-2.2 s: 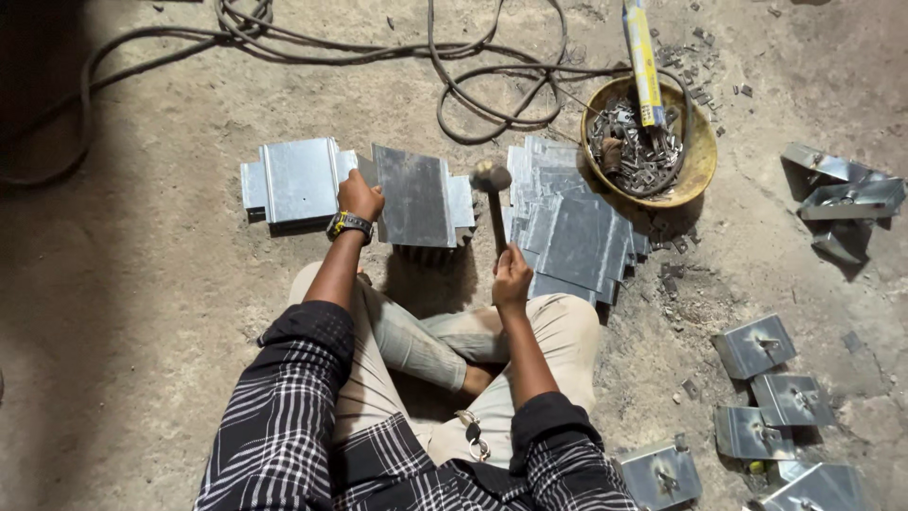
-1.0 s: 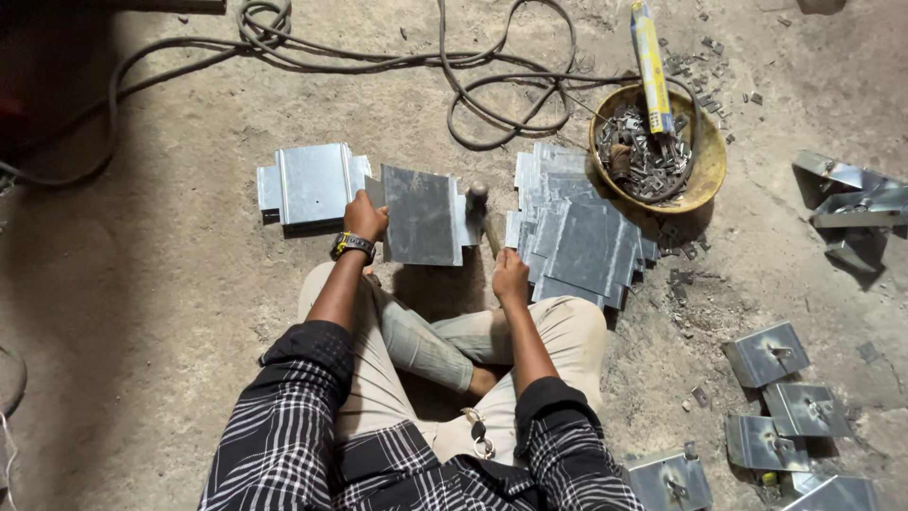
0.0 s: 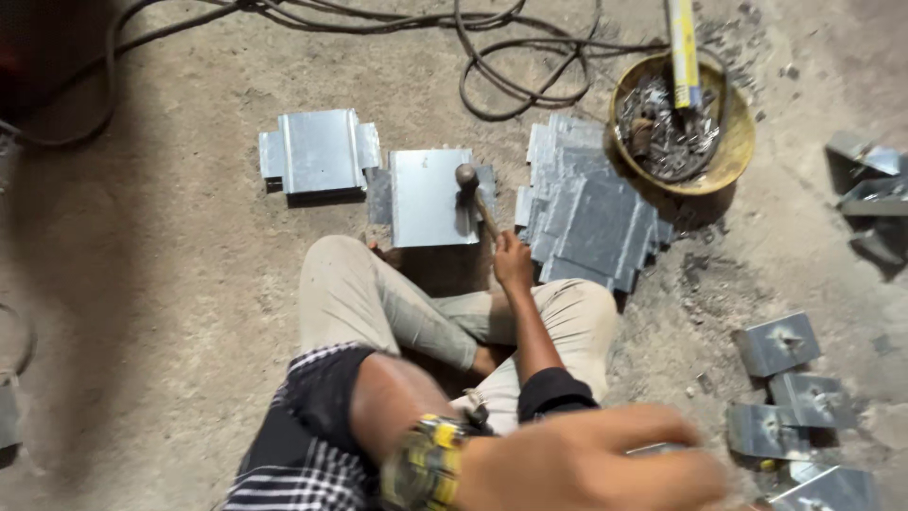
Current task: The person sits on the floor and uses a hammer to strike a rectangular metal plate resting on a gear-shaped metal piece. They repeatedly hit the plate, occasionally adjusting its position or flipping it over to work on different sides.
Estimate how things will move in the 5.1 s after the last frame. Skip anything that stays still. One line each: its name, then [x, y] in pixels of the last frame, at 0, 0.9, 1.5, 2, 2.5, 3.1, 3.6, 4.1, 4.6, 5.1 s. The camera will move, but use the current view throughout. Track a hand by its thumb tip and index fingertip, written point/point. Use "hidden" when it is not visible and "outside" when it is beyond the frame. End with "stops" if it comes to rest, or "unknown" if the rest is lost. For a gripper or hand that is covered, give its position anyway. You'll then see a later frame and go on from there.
wooden-handled hammer: [478, 200] [499, 175] [515, 181] [562, 193] [547, 189] [492, 196] [524, 127] [561, 138] [504, 165] [618, 139]
tabbed rectangular metal plate: [431, 197] [420, 197] [423, 193] [459, 211] [448, 210] [446, 205] [442, 203] [439, 204] [439, 195] [437, 193]
left hand: outside/[714, 500] [381, 192]/[362, 182] [383, 187]/[370, 172] [421, 242]/[425, 234] [393, 231]/[424, 202] [418, 210]/[389, 209] [414, 207]/[393, 211] [413, 205]/[392, 218] [412, 197]/[393, 211] [449, 234]/[442, 166]
right hand: [500, 234]/[499, 236] [504, 220]/[511, 206] [522, 224]/[526, 216] [559, 227]/[563, 223] [546, 227]/[548, 224] [501, 233]/[504, 225] [514, 194]/[520, 174] [544, 198]/[548, 179] [513, 218]/[513, 207] [561, 204]/[560, 182]

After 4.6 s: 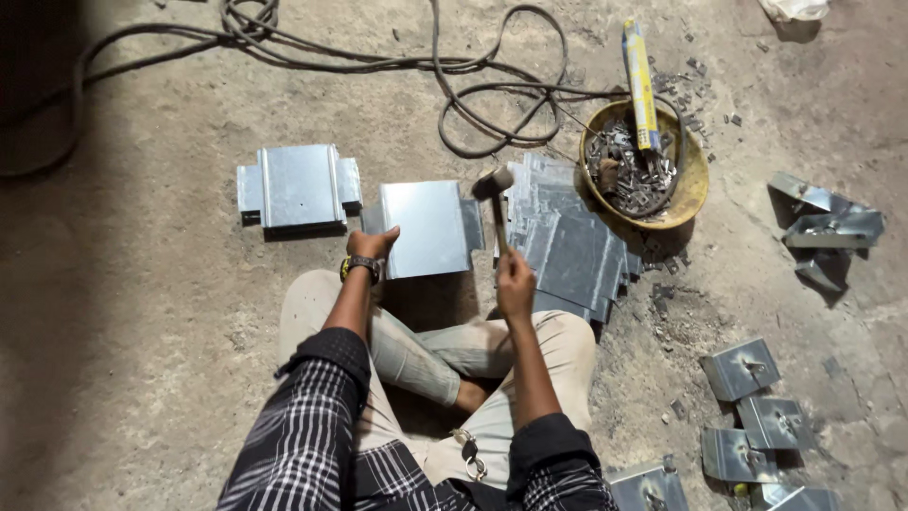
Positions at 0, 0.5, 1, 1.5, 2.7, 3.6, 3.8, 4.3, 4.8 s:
wooden-handled hammer: [497, 206] [632, 205] [521, 185] [488, 212] [515, 210] [515, 221] [476, 247] [521, 221] [503, 229]
tabbed rectangular metal plate: [424, 229] [424, 228] [424, 224] [422, 215] [422, 212] [423, 198] [423, 204] [425, 199] [426, 196]
left hand: [397, 230]/[375, 242] [436, 271]/[430, 201] [436, 263]/[429, 195] [436, 258]/[430, 192] [436, 253]/[429, 190] [429, 238]/[432, 180] [428, 225]/[433, 179] [447, 243]/[441, 197] [434, 229]/[440, 192]
right hand: [504, 259]/[504, 248] [572, 264]/[571, 241] [513, 251]/[510, 247] [493, 266]/[496, 272] [502, 257]/[508, 240] [505, 270]/[512, 252] [492, 274]/[499, 257] [517, 268]/[527, 250] [504, 275]/[510, 255]

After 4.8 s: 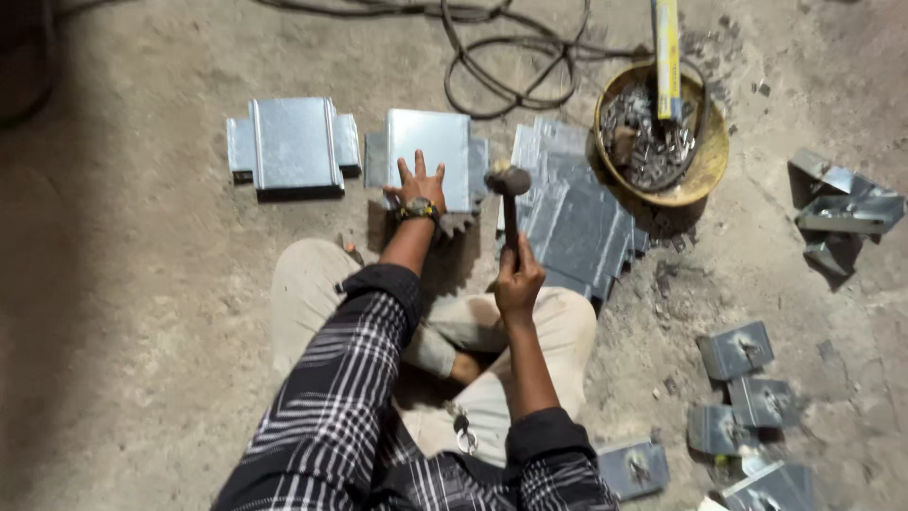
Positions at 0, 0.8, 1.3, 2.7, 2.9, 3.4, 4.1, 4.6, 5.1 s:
wooden-handled hammer: [508, 202] [503, 208] [533, 171] [503, 179] [492, 160] [487, 188] [487, 197] [537, 144] [488, 181]
tabbed rectangular metal plate: [428, 162] [427, 188] [425, 207] stops
left hand: [436, 198]/[444, 158] [444, 240]/[443, 189] [437, 248]/[437, 178] [439, 244]/[438, 174] [440, 241]/[438, 172] [442, 236]/[438, 170] stops
right hand: [507, 249]/[515, 229] [505, 245]/[511, 232] [527, 235]/[534, 214] [502, 216]/[507, 197] [501, 209]/[498, 198] [497, 224]/[499, 212] [494, 238]/[495, 223] [519, 200]/[534, 179] [493, 222]/[498, 198]

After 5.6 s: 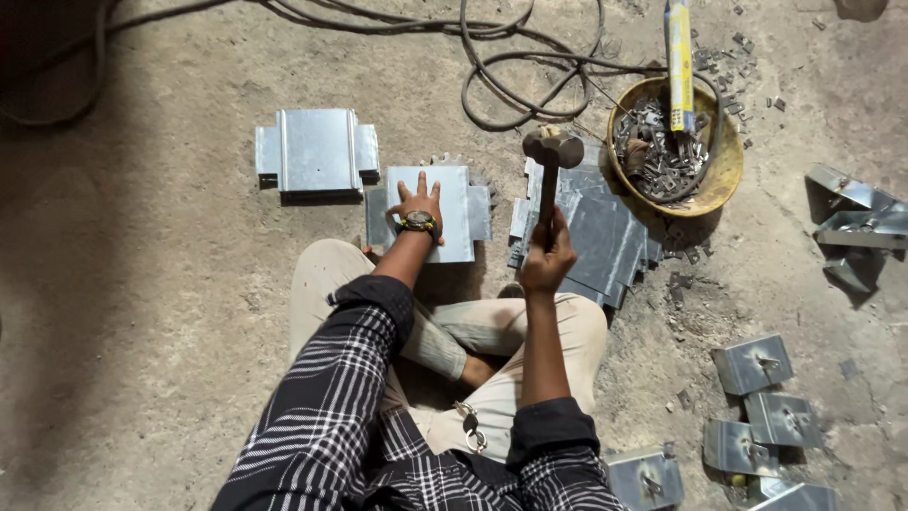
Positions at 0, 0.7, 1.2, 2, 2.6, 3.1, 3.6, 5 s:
wooden-handled hammer: [550, 173] [505, 184] [494, 199] [510, 207] [508, 210] [508, 219] [516, 218] [503, 215]
tabbed rectangular metal plate: [428, 213] [421, 204] [419, 202] [418, 198] [419, 203] [419, 196] [429, 186] [442, 211]
left hand: [442, 247]/[439, 181] [435, 238]/[432, 172] [433, 236]/[431, 170] [432, 233]/[428, 168] [433, 233]/[428, 168] [438, 226]/[416, 161] [459, 188]/[435, 201] [451, 245]/[446, 180]
right hand: [539, 229]/[547, 210] [507, 230]/[515, 207] [509, 232]/[515, 210] [511, 252]/[522, 228] [509, 258]/[516, 238] [512, 258]/[518, 246] [521, 258]/[528, 243] [504, 251]/[507, 240]

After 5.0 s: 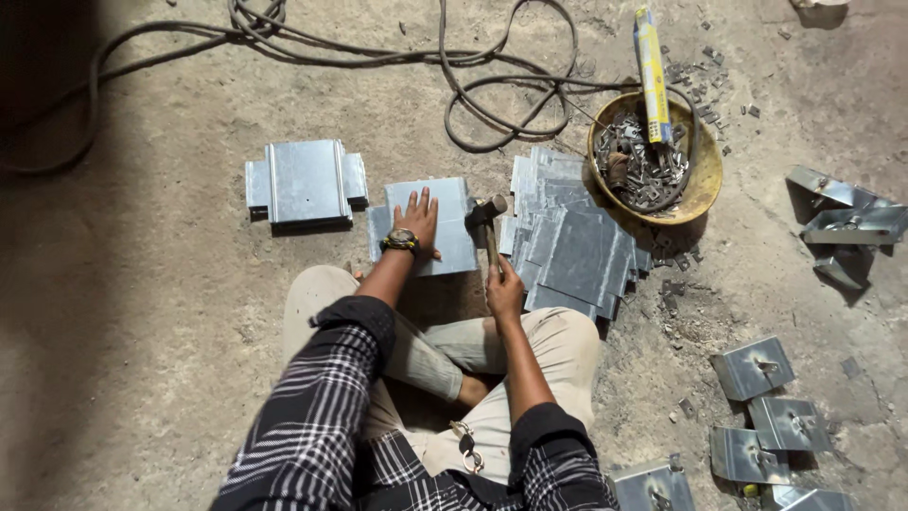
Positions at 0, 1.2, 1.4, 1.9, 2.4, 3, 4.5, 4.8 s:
wooden-handled hammer: [490, 230] [553, 197] [493, 209] [494, 215] [520, 218] [486, 228] [492, 220] [502, 233]
tabbed rectangular metal plate: [430, 227] [427, 220] [427, 218] [427, 207] [428, 204] stops
left hand: [439, 261]/[433, 197] [449, 265]/[431, 191] [450, 259]/[431, 188] [451, 245]/[431, 178] [448, 243]/[433, 179] [450, 239]/[434, 177] stops
right hand: [491, 265]/[494, 254] [523, 234]/[533, 214] [502, 249]/[507, 231] [507, 245]/[514, 227] [504, 249]/[516, 229] [503, 254]/[510, 233] [506, 262]/[510, 244] [507, 269]/[512, 251]

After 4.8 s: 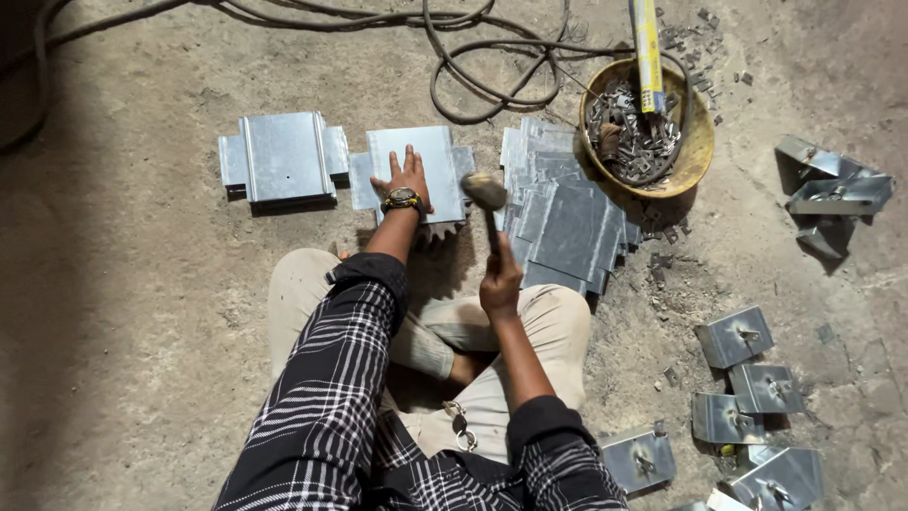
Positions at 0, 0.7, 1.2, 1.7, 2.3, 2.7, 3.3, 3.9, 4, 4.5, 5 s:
wooden-handled hammer: [490, 213] [498, 207] [480, 231] [543, 195] [502, 193] [527, 148] [488, 165] [480, 154] [500, 144] [498, 170] [471, 187]
tabbed rectangular metal plate: [413, 176] [411, 173] [413, 178] [412, 215] stops
left hand: [435, 214]/[416, 152] [434, 214]/[414, 153] [437, 218]/[418, 157] [428, 256]/[415, 195] [429, 255]/[419, 193] [427, 258]/[419, 194] stops
right hand: [495, 251]/[501, 232] [501, 261]/[503, 237] [495, 270]/[499, 257] [518, 240]/[532, 223] [498, 233]/[505, 214] [512, 213]/[525, 197] [494, 206]/[496, 191] [491, 203]/[488, 195] [500, 210]/[502, 196] [498, 218]/[505, 201] [484, 224]/[487, 211]

